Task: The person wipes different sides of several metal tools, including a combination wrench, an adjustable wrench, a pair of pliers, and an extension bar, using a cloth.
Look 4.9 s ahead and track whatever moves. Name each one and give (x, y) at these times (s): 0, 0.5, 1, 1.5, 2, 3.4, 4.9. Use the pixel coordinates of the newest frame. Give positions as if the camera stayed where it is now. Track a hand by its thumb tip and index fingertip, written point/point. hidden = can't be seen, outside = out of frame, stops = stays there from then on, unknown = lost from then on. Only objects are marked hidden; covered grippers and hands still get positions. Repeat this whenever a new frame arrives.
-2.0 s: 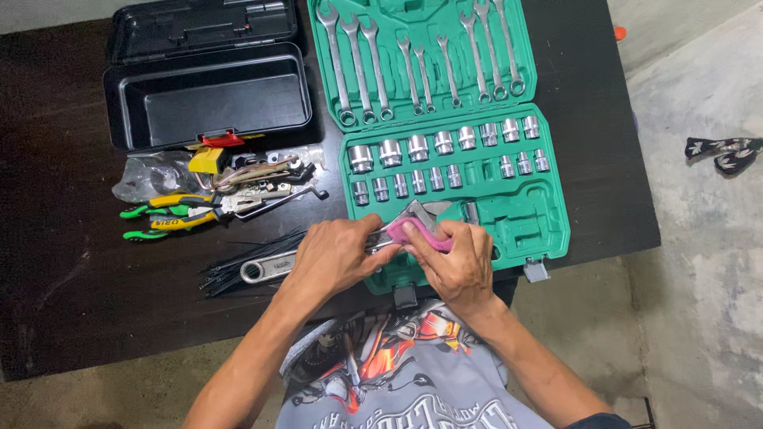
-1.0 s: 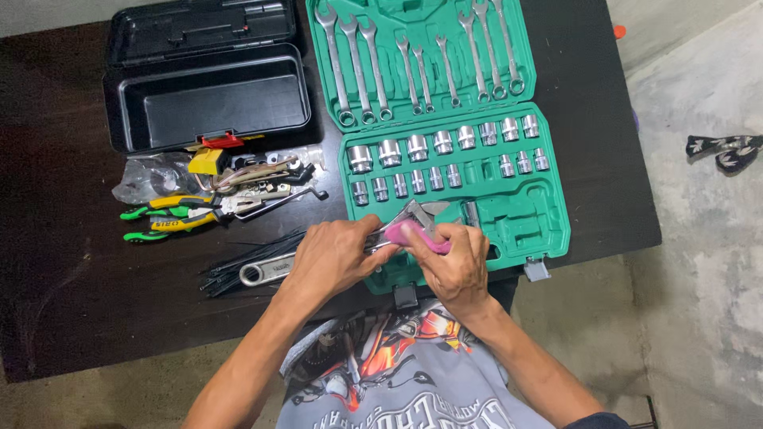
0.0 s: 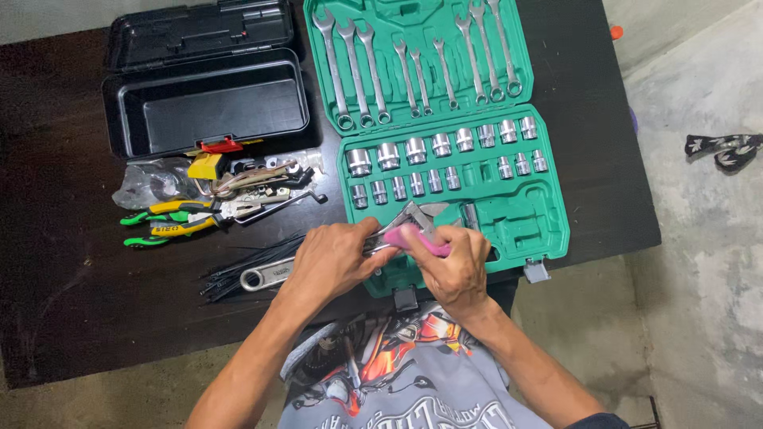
silver adjustable wrench: (346, 250) (347, 251) (349, 253) (350, 252) (352, 252) (356, 250) (412, 201)
pink cloth: (415, 240) (402, 245) (428, 223) (407, 250) (404, 253) (443, 244) (491, 227)
left hand: (394, 254)/(374, 233) (386, 262)/(373, 238) (399, 256)/(379, 235) (390, 254)/(374, 238) (387, 259)/(377, 237) (389, 263)/(386, 239) (379, 226)/(383, 222)
right hand: (413, 251)/(406, 229) (405, 263)/(387, 236) (417, 255)/(424, 201) (409, 271)/(391, 240) (411, 275)/(391, 242) (469, 221)/(456, 205) (495, 225)/(505, 205)

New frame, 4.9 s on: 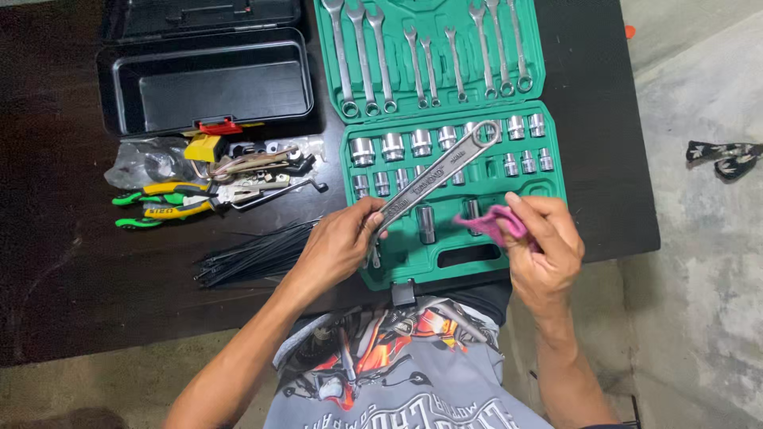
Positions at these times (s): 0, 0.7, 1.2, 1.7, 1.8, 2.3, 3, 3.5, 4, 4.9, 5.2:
silver adjustable wrench: (415, 193) (396, 237) (398, 234) (405, 227) (405, 227) (402, 222) (395, 220) (398, 217) (398, 218) (390, 223) (385, 223)
pink cloth: (495, 223) (412, 236) (415, 239) (399, 237) (401, 236) (412, 227) (439, 224) (442, 217) (460, 218) (464, 237) (464, 237)
left hand: (379, 217)/(383, 213) (385, 255)/(381, 230) (382, 255)/(367, 233) (383, 252)/(367, 232) (384, 251)/(368, 229) (379, 248)/(363, 227) (375, 247)/(359, 228) (374, 240)/(362, 225) (374, 243)/(359, 224) (369, 245)/(361, 224) (370, 244)/(367, 220)
right hand: (499, 221)/(510, 201) (404, 239)/(402, 216) (406, 234)/(415, 218) (398, 254)/(383, 233) (403, 252)/(386, 230) (418, 248)/(402, 216) (464, 225)/(451, 194) (458, 227)/(438, 200) (488, 212)/(482, 181) (487, 199)/(486, 190) (487, 204)/(477, 194)

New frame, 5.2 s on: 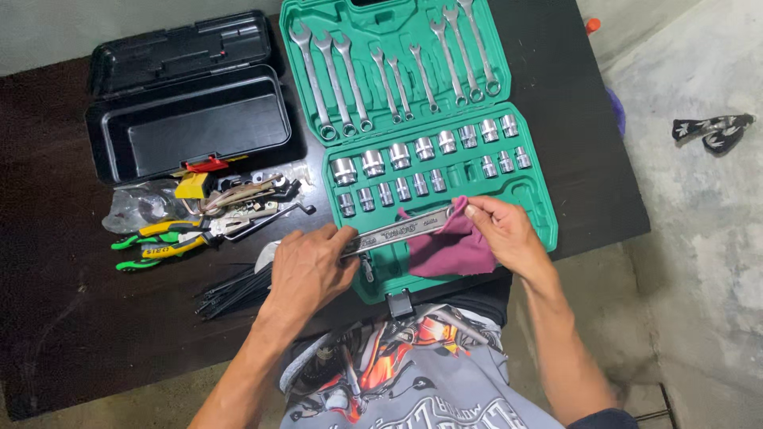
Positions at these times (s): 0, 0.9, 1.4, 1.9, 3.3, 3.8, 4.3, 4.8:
pink cloth: (449, 245) (445, 248) (446, 251) (447, 251) (453, 244) (468, 210) (464, 207) (463, 217)
right hand: (468, 211)/(458, 202) (453, 211)/(453, 204) (451, 213)/(452, 206) (453, 218)/(446, 208) (465, 226)/(459, 209) (470, 216)/(475, 207) (451, 237)/(447, 219) (453, 234)/(454, 221)

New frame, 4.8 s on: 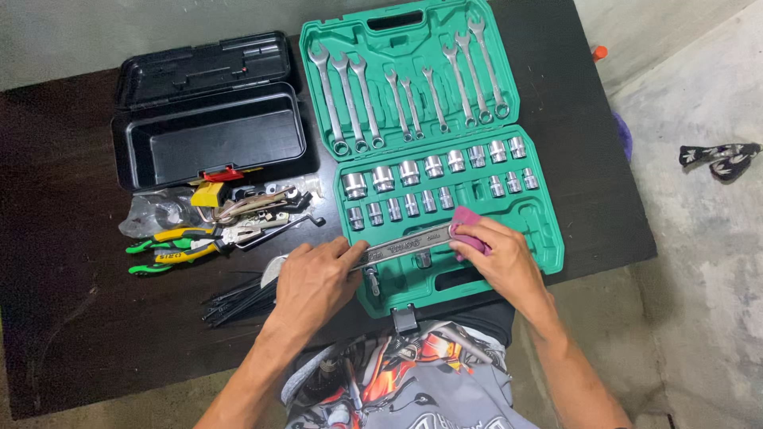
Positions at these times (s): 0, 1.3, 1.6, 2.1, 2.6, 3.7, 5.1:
pink cloth: (467, 229) (454, 254) (457, 252) (462, 250) (436, 233) (458, 245) (431, 233)
left hand: (357, 277)/(364, 245) (358, 282)/(365, 250) (360, 279)/(364, 247) (375, 273)/(357, 254) (372, 269)/(356, 256) (387, 274)/(367, 255) (377, 281)/(361, 274)
right hand: (457, 245)/(458, 233) (458, 239)/(453, 229) (462, 234)/(456, 222) (474, 221)/(465, 212) (434, 216)/(435, 212) (487, 208)/(463, 193) (418, 247)/(437, 192)

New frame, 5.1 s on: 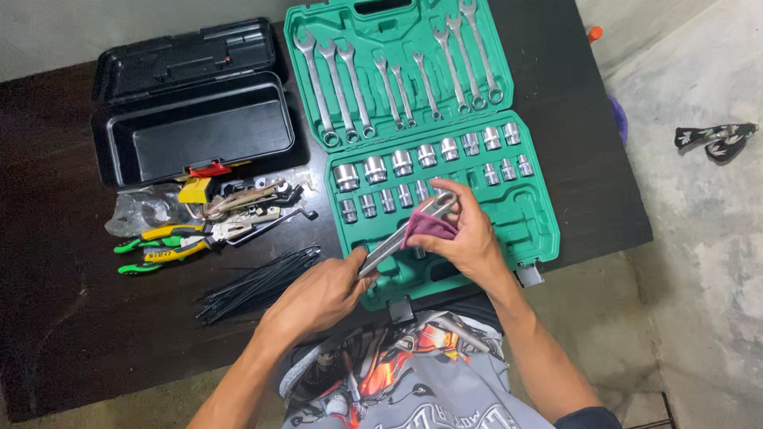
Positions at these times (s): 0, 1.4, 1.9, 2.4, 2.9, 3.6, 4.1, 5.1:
silver adjustable wrench: (374, 259) (359, 261) (353, 255) (353, 263) (363, 266) (360, 265) (372, 234) (383, 235)
pink cloth: (428, 226) (408, 235) (409, 235) (407, 243) (399, 253) (408, 264) (406, 280) (415, 248)
left hand: (374, 277)/(357, 270) (355, 268)/(349, 261) (356, 260)/(350, 253) (352, 268)/(350, 264) (356, 272)/(359, 264) (353, 270)/(359, 263) (347, 254)/(336, 240) (383, 248)/(381, 230)
right hand: (415, 241)/(434, 185) (400, 239)/(419, 206) (410, 233)/(420, 222) (402, 267)/(412, 258) (393, 274)/(411, 273) (394, 275)/(403, 276) (406, 254)/(409, 263) (410, 262)/(394, 242)

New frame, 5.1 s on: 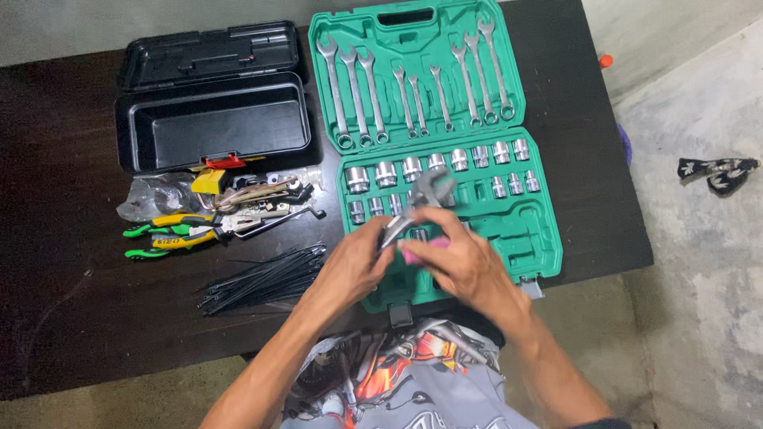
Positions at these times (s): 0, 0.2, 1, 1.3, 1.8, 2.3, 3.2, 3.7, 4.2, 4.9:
pink cloth: (423, 249) (402, 237) (401, 250) (391, 255) (397, 241) (426, 243) (434, 232) (435, 233) (430, 239) (425, 228)
left hand: (391, 247)/(389, 230) (402, 249)/(393, 243) (372, 262)/(374, 249) (378, 258)/(378, 237) (380, 257)/(374, 233) (377, 258)/(374, 247) (378, 264)/(377, 244) (377, 265)/(377, 248) (377, 262)/(375, 247) (378, 257)/(377, 241)
right hand: (417, 263)/(403, 241) (409, 241)/(404, 224) (378, 265)/(376, 246) (383, 263)/(381, 248) (401, 254)/(392, 233) (419, 228)/(425, 209) (444, 223)/(463, 185) (451, 219)/(462, 193) (423, 230)/(468, 181) (410, 228)/(480, 168)

